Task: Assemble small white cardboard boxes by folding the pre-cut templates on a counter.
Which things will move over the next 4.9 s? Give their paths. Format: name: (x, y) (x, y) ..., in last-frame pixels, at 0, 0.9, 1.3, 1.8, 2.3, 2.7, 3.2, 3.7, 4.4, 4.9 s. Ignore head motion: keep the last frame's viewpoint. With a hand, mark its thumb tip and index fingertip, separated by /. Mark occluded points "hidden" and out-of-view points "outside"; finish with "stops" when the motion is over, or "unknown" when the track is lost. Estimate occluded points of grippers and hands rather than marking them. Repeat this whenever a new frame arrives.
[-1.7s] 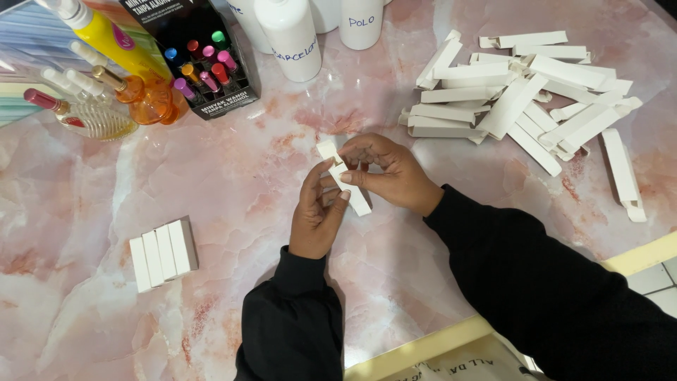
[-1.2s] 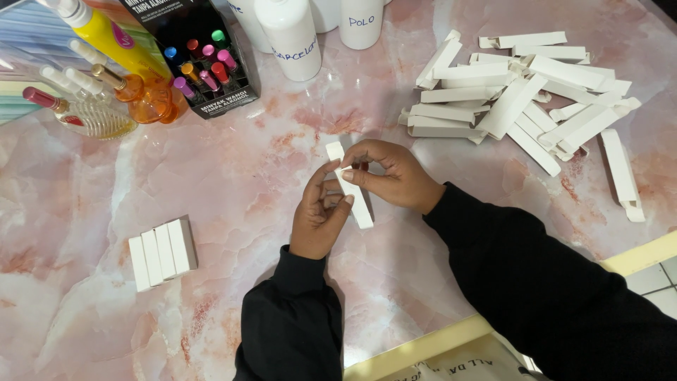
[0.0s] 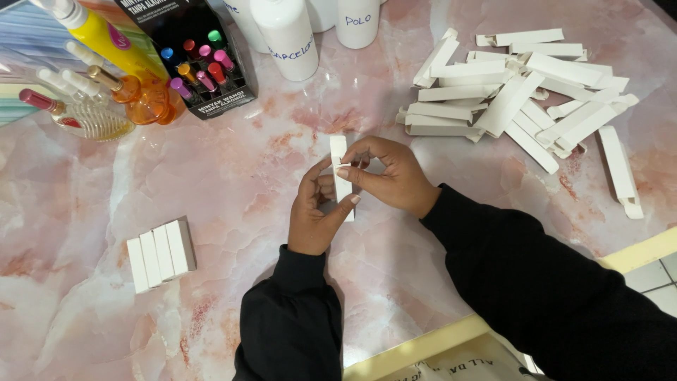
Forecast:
small white cardboard box: (343, 182) (332, 176) (330, 167) (318, 177) (315, 179) (314, 181) (312, 181) (325, 140) (336, 168) (327, 184)
left hand: (356, 196)/(328, 158) (349, 188)/(330, 159) (329, 180)/(318, 162) (326, 185)/(313, 166) (332, 184)/(315, 168) (328, 183)/(313, 169) (326, 184)/(311, 169) (299, 165)/(288, 151) (338, 182)/(327, 158) (324, 179)/(338, 158)
right hand: (341, 170)/(344, 159) (339, 177)/(339, 128) (346, 153)/(350, 119) (345, 156)/(343, 143) (348, 160)/(348, 152) (347, 167)/(342, 157) (338, 176)/(333, 165) (350, 147)/(356, 134) (343, 166)/(345, 134) (338, 191)/(327, 179)

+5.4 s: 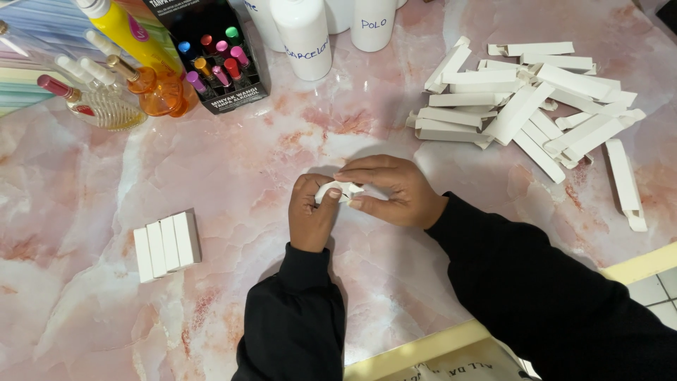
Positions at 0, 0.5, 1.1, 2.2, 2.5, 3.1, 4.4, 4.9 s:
small white cardboard box: (338, 192) (336, 193) (335, 193) (334, 196) (334, 196) (318, 189) (324, 190) (327, 179)
left hand: (337, 186)/(337, 186) (334, 185)/(338, 190) (335, 184)/(338, 191) (339, 185)/(340, 193) (342, 191)/(341, 191) (344, 189)/(328, 173) (344, 195)/(332, 176) (345, 182)/(323, 161)
right hand: (349, 197)/(339, 176) (352, 192)/(340, 179) (351, 193)/(341, 182) (354, 204)/(343, 190) (354, 206)/(345, 194) (348, 189)/(346, 172) (347, 188)/(348, 179) (344, 181)/(334, 162)

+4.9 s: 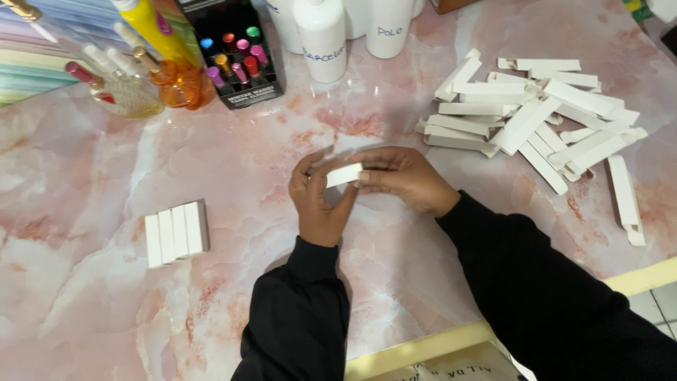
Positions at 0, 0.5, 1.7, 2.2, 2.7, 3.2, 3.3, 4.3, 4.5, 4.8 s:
small white cardboard box: (343, 176) (292, 184) (192, 213) (223, 196) stops
white cardboard box template: (543, 167) (543, 167) (543, 167) (543, 167) (543, 167) (538, 128) (532, 130) (406, 124) (358, 128) (373, 132)
left hand: (360, 179)/(340, 158) (307, 209)/(303, 196) (225, 217)/(125, 223) (327, 172)/(320, 148) (354, 166)/(338, 143) (500, 126)/(491, 121) (513, 128)/(506, 132) (383, 126)/(357, 114) (353, 139)/(326, 119) (340, 136)/(334, 135)
right hand: (359, 178)/(350, 160) (300, 179)/(296, 159) (202, 195)/(191, 178) (353, 165)/(350, 138) (371, 168)/(369, 138) (515, 144)/(520, 130) (519, 152)/(524, 142) (411, 148)/(407, 136) (357, 151)/(354, 121) (374, 144)/(375, 132)

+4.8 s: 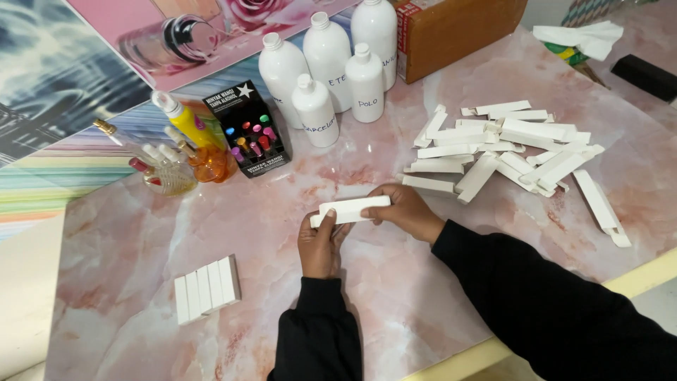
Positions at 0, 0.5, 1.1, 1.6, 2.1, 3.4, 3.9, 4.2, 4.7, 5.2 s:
white cardboard box template: (352, 210) (358, 202) (372, 211) (371, 217) (372, 223) (364, 222) (363, 222) (361, 228) (367, 215) (362, 217)
left hand: (333, 211)/(329, 211) (342, 212)/(340, 207) (359, 215)/(352, 207) (356, 217)/(351, 208) (366, 226)/(347, 202) (356, 221)/(339, 208) (363, 230)/(347, 213) (360, 228)/(353, 223) (360, 225)/(352, 213) (349, 224)/(337, 214)
right hand: (364, 215)/(364, 204) (371, 207)/(377, 195) (375, 214)/(379, 197) (383, 216)/(381, 205) (391, 221)/(383, 214) (376, 220)/(375, 211) (380, 239)/(371, 209) (373, 225)/(376, 222) (383, 200)/(383, 190) (375, 234)/(363, 192)

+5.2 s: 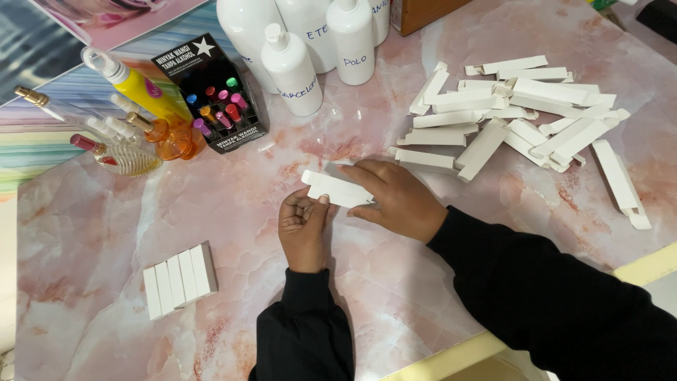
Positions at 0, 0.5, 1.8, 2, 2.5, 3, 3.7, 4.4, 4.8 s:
white cardboard box template: (340, 190) (335, 197) (335, 204) (335, 201) (341, 203) (330, 205) (340, 193) (332, 194) (340, 193)
left hand: (325, 199)/(311, 188) (328, 200)/(320, 195) (347, 209)/(333, 205) (337, 207)/(326, 200) (339, 205)/(331, 195) (341, 209)/(329, 200) (321, 200)/(315, 189) (315, 196)/(307, 190) (327, 200)/(320, 196)
right hand: (352, 210)/(336, 164) (353, 199)/(348, 191) (357, 195)/(352, 191) (355, 199)/(349, 191) (355, 196)/(349, 193) (354, 194)/(352, 199) (365, 170)/(363, 157) (357, 189)/(359, 178) (361, 178)/(363, 171)

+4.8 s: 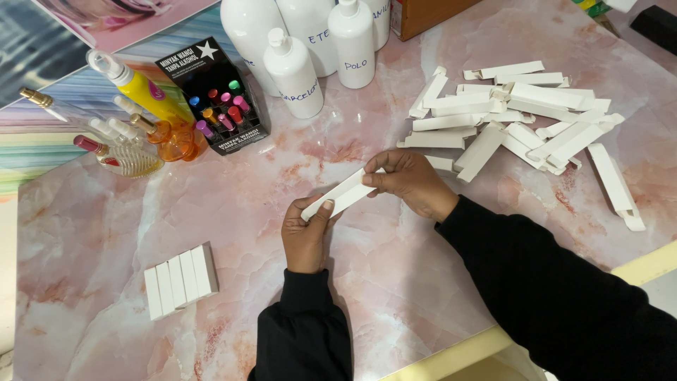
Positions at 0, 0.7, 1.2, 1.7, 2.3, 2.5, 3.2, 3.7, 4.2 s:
white cardboard box template: (342, 195) (347, 192) (350, 190) (351, 192) (351, 184) (350, 189) (334, 179) (340, 180) (348, 180)
left hand: (328, 202)/(321, 198) (319, 198)/(304, 187) (324, 202)/(321, 191) (327, 199)/(325, 190) (325, 202)/(317, 179) (333, 205)/(322, 183) (316, 197)/(298, 182) (325, 200)/(311, 186) (332, 203)/(317, 185)
right hand: (363, 180)/(365, 173) (365, 173)/(367, 165) (365, 170)/(369, 162) (365, 172)/(368, 163) (366, 169)/(370, 159) (362, 173)/(365, 166) (370, 161)/(363, 155) (362, 184)/(362, 173) (360, 180)/(365, 156)

